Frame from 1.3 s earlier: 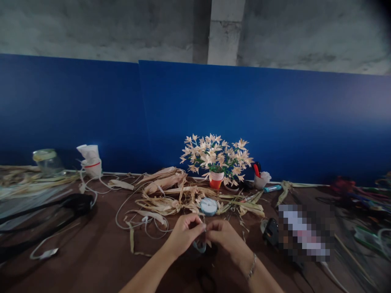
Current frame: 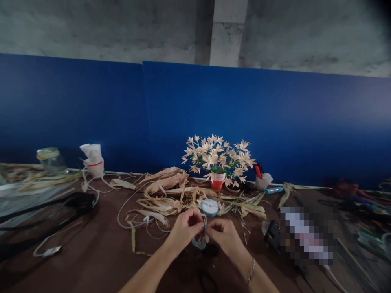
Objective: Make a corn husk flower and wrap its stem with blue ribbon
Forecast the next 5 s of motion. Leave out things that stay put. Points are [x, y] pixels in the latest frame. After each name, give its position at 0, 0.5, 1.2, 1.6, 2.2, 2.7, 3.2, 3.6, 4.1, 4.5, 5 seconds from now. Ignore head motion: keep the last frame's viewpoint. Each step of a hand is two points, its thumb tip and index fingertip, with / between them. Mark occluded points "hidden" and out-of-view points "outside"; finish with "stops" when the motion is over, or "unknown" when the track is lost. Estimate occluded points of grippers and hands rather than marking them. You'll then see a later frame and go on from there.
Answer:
corn husk flower: [205, 237] [205, 235] [204, 240] [205, 239] [205, 236] [204, 233] [204, 235] [204, 242] [204, 242] [200, 227] [205, 237]
light blue ribbon: [199, 243] [198, 240] [205, 245] [209, 238] [208, 243] [204, 242] [208, 240] [211, 239] [212, 240] [206, 228] [211, 244]
left hand: [204, 224]/[203, 224] [205, 222]/[206, 225] [204, 228]/[204, 232] [207, 230]/[206, 229] [206, 227]/[206, 228] [204, 222]/[206, 222] [204, 227]/[205, 227] [208, 233]/[207, 233] [207, 230]/[205, 232] [200, 215]/[198, 221] [206, 224]/[205, 227]
right hand: [205, 230]/[205, 234] [207, 227]/[204, 232] [205, 226]/[201, 227] [208, 223]/[208, 227] [208, 224]/[205, 225] [208, 224]/[206, 228] [209, 221]/[206, 220] [209, 223]/[210, 228] [207, 224]/[206, 226] [213, 222]/[209, 226] [207, 227]/[202, 223]

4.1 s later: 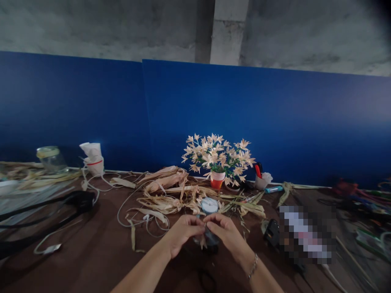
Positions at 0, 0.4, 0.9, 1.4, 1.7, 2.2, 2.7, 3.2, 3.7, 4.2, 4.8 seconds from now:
corn husk flower: [203, 241] [200, 226] [204, 235] [206, 234] stops
light blue ribbon: [211, 238] [206, 227] [211, 243] [211, 245] [210, 244] [210, 243] [209, 244] [210, 245] [210, 245] [209, 244] [215, 240]
left hand: [206, 229]/[205, 231] [200, 214]/[198, 220] [205, 223]/[204, 226] [204, 224]/[205, 225] [205, 223]/[207, 224] [206, 226]/[208, 230] [202, 226]/[203, 228] [204, 225]/[203, 228] [206, 225]/[206, 231] [208, 225]/[207, 228] [207, 222]/[206, 228]
right hand: [207, 223]/[205, 225] [213, 221]/[208, 225] [207, 226]/[202, 222] [207, 225]/[206, 228] [207, 223]/[207, 228] [208, 220]/[209, 227] [207, 221]/[207, 227] [207, 220]/[207, 227] [207, 222]/[206, 227] [207, 221]/[207, 227] [225, 221]/[222, 222]

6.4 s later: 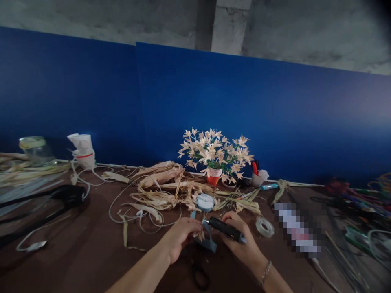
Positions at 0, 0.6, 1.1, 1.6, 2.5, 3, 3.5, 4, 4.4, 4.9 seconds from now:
light blue ribbon: [209, 243] [209, 243] [209, 243] [210, 243] [210, 242] [208, 224] [209, 237] stops
black hot glue gun: [225, 230] [226, 230] [225, 230] [225, 230] [270, 234] stops
left hand: [203, 228]/[204, 232] [204, 228]/[205, 233] [204, 228]/[205, 233] [203, 228]/[205, 232] [207, 229]/[206, 235] [205, 229]/[204, 238] [201, 241]/[203, 244] [207, 233]/[210, 237] [206, 228]/[212, 230] [207, 224]/[208, 224]
right hand: [224, 232]/[225, 234] [222, 231]/[225, 236] [223, 231]/[225, 236] [223, 230]/[225, 233] [239, 239]/[231, 217] [218, 234]/[211, 237] [210, 230]/[206, 234] [212, 235]/[212, 239] [212, 232]/[211, 238] [209, 220]/[208, 223]

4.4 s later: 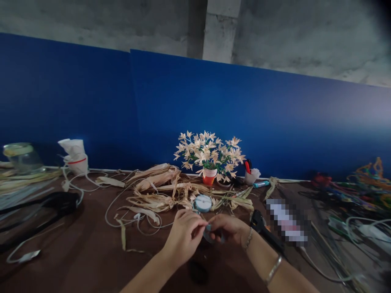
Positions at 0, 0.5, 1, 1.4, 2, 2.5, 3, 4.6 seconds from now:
corn husk flower: [202, 229] [203, 227] [200, 236] [188, 215] [185, 211] [184, 210] [185, 212] [192, 217]
light blue ribbon: [208, 233] [207, 234] [206, 234] [203, 222] [201, 219] [200, 219] [198, 214] [200, 211]
black-handled scissors: [198, 265] [198, 265] [198, 265] [198, 265] [196, 253] [217, 238] [210, 238] [201, 233]
left hand: [203, 225]/[209, 226] [204, 222]/[205, 222] [203, 227]/[203, 230] [189, 208]/[187, 213] [184, 204]/[183, 209] [182, 202]/[180, 205] [182, 204]/[180, 202] [189, 208]/[187, 212]
right hand: [209, 229]/[208, 235] [206, 218]/[205, 220] [204, 224]/[203, 227] [225, 207]/[222, 207] [207, 258]/[197, 248] [214, 244]/[207, 234] [206, 238]/[201, 234] [198, 235]/[196, 220]

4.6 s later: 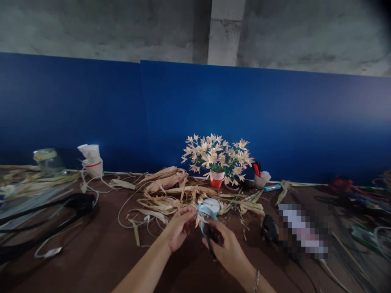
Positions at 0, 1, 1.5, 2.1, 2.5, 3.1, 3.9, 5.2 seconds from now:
corn husk flower: [200, 221] [202, 225] [203, 227] [203, 228] [203, 228] [205, 231] hidden [206, 228]
light blue ribbon: [208, 214] [208, 216] [207, 217] [208, 217] [208, 217] [206, 219] hidden [201, 234]
black-handled scissors: [210, 237] [210, 241] [211, 241] [209, 241] [210, 241] [211, 242] [217, 250] [207, 260]
left hand: [197, 212]/[195, 215] [200, 216]/[196, 220] [201, 216]/[197, 219] [201, 216]/[198, 220] [201, 217]/[198, 221] [202, 221]/[199, 223] unknown
right hand: [206, 239]/[204, 224] [202, 244]/[200, 232] [204, 241]/[202, 233] [204, 243]/[202, 230] [204, 244]/[203, 233] [206, 243]/[204, 230] [221, 260]/[217, 247] [209, 228]/[208, 226]

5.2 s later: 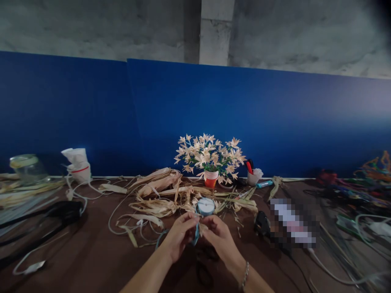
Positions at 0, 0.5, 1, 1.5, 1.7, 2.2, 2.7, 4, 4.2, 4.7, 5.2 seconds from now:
corn husk flower: [201, 229] [210, 228] hidden hidden hidden hidden hidden hidden hidden hidden hidden
light blue ribbon: [196, 234] [197, 218] [195, 234] [194, 234] [195, 234] [195, 235] [196, 235] [196, 235] [195, 238] stops
left hand: [199, 218]/[195, 223] [201, 221]/[201, 227] [195, 215]/[194, 222] [189, 209]/[192, 219] [188, 208]/[192, 216] [189, 210]/[192, 217] [190, 211]/[194, 218] [197, 217]/[195, 219] [192, 212]/[191, 216] [190, 211]/[189, 211] [191, 212]/[189, 213]
right hand: [204, 228]/[202, 227] [208, 228]/[204, 228] [206, 201]/[204, 202] [227, 197]/[225, 200] [225, 209]/[219, 204] [221, 210]/[215, 208] [222, 208]/[218, 210] [204, 227]/[194, 224] [213, 220]/[203, 217] [223, 219]/[218, 221] [234, 210]/[232, 213]

